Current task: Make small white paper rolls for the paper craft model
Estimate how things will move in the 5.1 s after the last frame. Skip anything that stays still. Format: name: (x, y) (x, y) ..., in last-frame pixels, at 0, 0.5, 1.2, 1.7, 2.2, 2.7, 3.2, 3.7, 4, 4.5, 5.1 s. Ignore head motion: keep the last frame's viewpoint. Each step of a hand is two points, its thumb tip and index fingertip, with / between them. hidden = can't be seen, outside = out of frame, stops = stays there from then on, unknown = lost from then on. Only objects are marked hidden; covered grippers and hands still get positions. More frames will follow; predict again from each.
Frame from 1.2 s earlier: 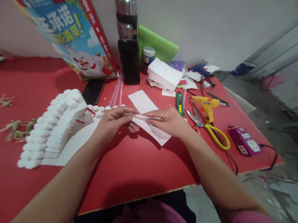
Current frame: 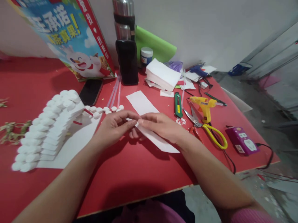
white tissue paper strip: (155, 137) (155, 134) (153, 131) (152, 127) (152, 128) (153, 130) (153, 127) (144, 124) (142, 123) (153, 129) (142, 123)
left hand: (140, 121)/(140, 121) (141, 125)/(139, 123) (142, 126)/(139, 128) (140, 123)/(142, 121) (140, 123)/(140, 123) (138, 122)/(139, 125) (140, 123)/(142, 121) (142, 124)/(139, 124) stops
right hand: (136, 121)/(137, 124) (137, 125)/(142, 130) (141, 128)/(142, 133) (142, 122)/(142, 128) (140, 124)/(142, 129) (141, 124)/(141, 130) (144, 123)/(145, 128) (145, 125)/(146, 130) stops

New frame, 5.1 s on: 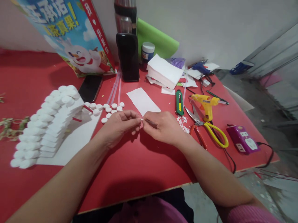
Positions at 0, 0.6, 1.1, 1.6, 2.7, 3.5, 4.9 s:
white tissue paper strip: (142, 121) (162, 143) (155, 142) (158, 137) (156, 135) (159, 146) (159, 135)
left hand: (144, 120)/(140, 122) (139, 119)/(141, 121) (138, 117)/(137, 121) (138, 120)/(142, 117) (141, 114)/(145, 114) (140, 115)/(142, 116) (141, 117)/(145, 122)
right hand: (144, 122)/(148, 127) (143, 120)/(147, 126) (137, 118)/(145, 121) (139, 114)/(145, 118) (139, 112)/(145, 116) (140, 118)/(144, 122) (138, 117)/(146, 117)

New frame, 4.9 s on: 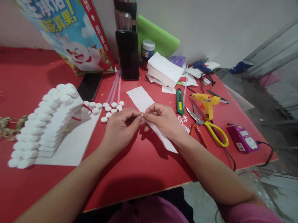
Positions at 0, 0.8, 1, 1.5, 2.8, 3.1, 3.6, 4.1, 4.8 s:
white tissue paper strip: (160, 134) (159, 143) (159, 140) (163, 138) (141, 113) (159, 130) (159, 131) (155, 137) (161, 134)
left hand: (141, 117)/(146, 122) (139, 116)/(143, 116) (139, 117)/(145, 115) (143, 116)/(142, 117) (141, 115)/(143, 115) (140, 113)/(140, 112) (140, 114)/(141, 115) (138, 114)/(143, 117) (143, 116)/(146, 118)
right hand: (138, 116)/(146, 116) (139, 116)/(144, 119) (138, 114)/(145, 118) (141, 116)/(145, 119) (142, 115)/(144, 119) (151, 99)/(142, 119) (139, 116)/(145, 118) (138, 115)/(142, 120) (141, 116)/(145, 120)

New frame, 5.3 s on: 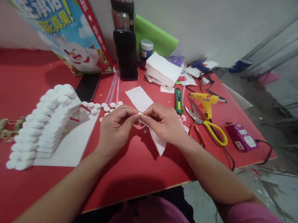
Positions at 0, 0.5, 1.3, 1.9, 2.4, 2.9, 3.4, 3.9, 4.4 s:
white tissue paper strip: (156, 138) (155, 134) (148, 124) (155, 125) (152, 127) (153, 127) (152, 127) (149, 128) (153, 123)
left hand: (139, 114)/(141, 121) (136, 112)/(139, 115) (138, 118)/(144, 123) (140, 110)/(141, 107) (139, 112)/(139, 112) (138, 115)/(145, 114) (140, 117)/(140, 119) (137, 116)/(142, 119) (140, 111)/(138, 109)
right hand: (138, 117)/(144, 123) (143, 109)/(137, 116) (135, 123)/(142, 122) (141, 112)/(147, 115) (138, 117)/(146, 117) (139, 112)/(145, 117) (138, 117)/(143, 119) (137, 116)/(141, 119) (141, 112)/(145, 117)

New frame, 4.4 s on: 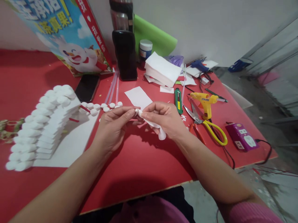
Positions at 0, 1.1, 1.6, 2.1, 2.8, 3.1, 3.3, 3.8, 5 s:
left hand: (139, 111)/(137, 109) (138, 115)/(141, 116) (143, 118)/(140, 118) (141, 116)/(139, 115) (140, 116)/(137, 117) (141, 117)/(138, 116) (138, 115)/(138, 115) (138, 116)/(139, 118) (138, 114)/(141, 111)
right hand: (139, 113)/(144, 117) (139, 112)/(143, 116) (141, 117)/(144, 120) (139, 115)/(144, 118) (139, 117)/(142, 120) (137, 117)/(143, 119) (134, 116)/(142, 118) (138, 116)/(142, 117) (142, 112)/(145, 117)

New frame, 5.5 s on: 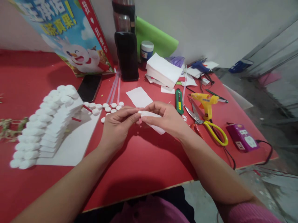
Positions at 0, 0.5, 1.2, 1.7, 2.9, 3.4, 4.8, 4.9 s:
white tissue paper strip: (151, 120) (150, 120) (146, 115) (144, 113) (142, 112) (141, 115) (142, 112) (145, 114)
right hand: (139, 118)/(143, 114) (140, 112)/(143, 115) (138, 119)/(137, 117) (139, 114)/(142, 119) (143, 112)/(143, 117) (142, 116)/(142, 120) (139, 113)/(146, 118) (141, 115)/(147, 119)

